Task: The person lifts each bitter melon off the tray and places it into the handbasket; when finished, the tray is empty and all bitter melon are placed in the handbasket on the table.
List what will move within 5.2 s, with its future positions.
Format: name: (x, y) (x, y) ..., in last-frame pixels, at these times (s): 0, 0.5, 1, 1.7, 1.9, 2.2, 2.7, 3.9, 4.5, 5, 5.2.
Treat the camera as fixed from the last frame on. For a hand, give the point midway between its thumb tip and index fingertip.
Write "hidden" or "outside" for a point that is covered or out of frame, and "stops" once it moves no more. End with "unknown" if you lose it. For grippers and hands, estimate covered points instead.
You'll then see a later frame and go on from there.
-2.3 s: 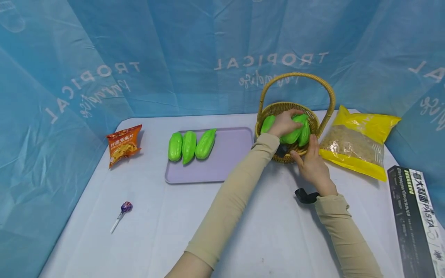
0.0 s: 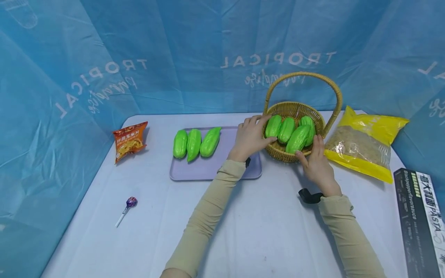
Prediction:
green bitter melon: (210, 142) (210, 142) (210, 142) (214, 140) (214, 140) (218, 141) (224, 139) (253, 126) (281, 129) (298, 133) (301, 137)
left hand: (268, 127) (241, 124) (212, 129) (208, 139) (210, 141) (213, 141) (218, 139) (245, 126) (272, 128) (288, 132) (292, 134)

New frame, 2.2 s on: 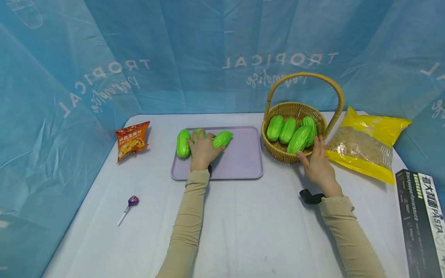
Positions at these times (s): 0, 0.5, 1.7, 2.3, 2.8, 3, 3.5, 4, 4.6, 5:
green bitter melon: (220, 141) (225, 139) (254, 126) (283, 129) (299, 134) (303, 137) (306, 140) (299, 140) (297, 137) (297, 134)
left hand: (215, 141) (219, 139) (246, 126) (274, 128) (290, 133) (294, 135) (297, 137) (289, 135) (288, 131) (288, 128)

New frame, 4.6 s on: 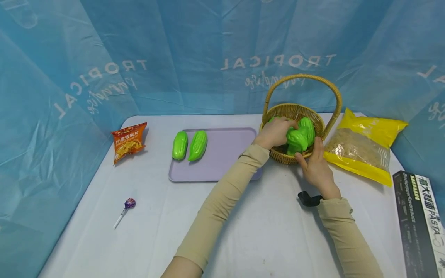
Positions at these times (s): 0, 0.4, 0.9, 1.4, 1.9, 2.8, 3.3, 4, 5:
left hand: (286, 132) (286, 129) (285, 135) (285, 133) (285, 129) (248, 128) (214, 129) (203, 137) (203, 137)

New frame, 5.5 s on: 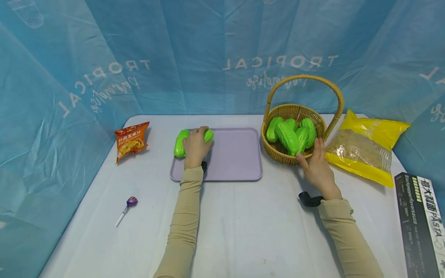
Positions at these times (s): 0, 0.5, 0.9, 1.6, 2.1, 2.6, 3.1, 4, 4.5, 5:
green bitter melon: (202, 137) (210, 129) (224, 124) (270, 130) (293, 128) (301, 122) (301, 114) (301, 125) (299, 129) (298, 132)
left hand: (205, 134) (211, 126) (225, 121) (268, 127) (291, 126) (301, 118) (300, 107) (303, 122) (301, 125) (297, 124)

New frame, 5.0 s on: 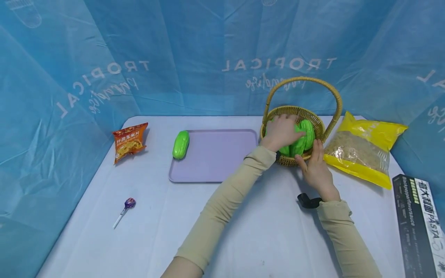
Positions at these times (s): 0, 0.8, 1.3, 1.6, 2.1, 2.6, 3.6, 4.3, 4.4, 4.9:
left hand: (296, 126) (279, 123) (264, 122) (254, 124) (236, 127) (220, 128) (188, 129) (187, 137) stops

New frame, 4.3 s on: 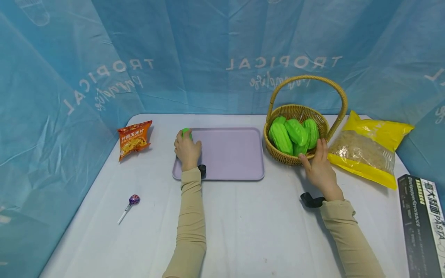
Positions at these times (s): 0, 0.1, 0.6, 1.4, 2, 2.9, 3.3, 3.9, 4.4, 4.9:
green bitter melon: (186, 136) (186, 136) (190, 137) (213, 131) (237, 130) (287, 131) (299, 122) (301, 114) (304, 113) (310, 117)
left hand: (191, 135) (190, 136) (191, 137) (210, 131) (233, 130) (284, 131) (296, 122) (300, 114) (306, 113) (310, 116)

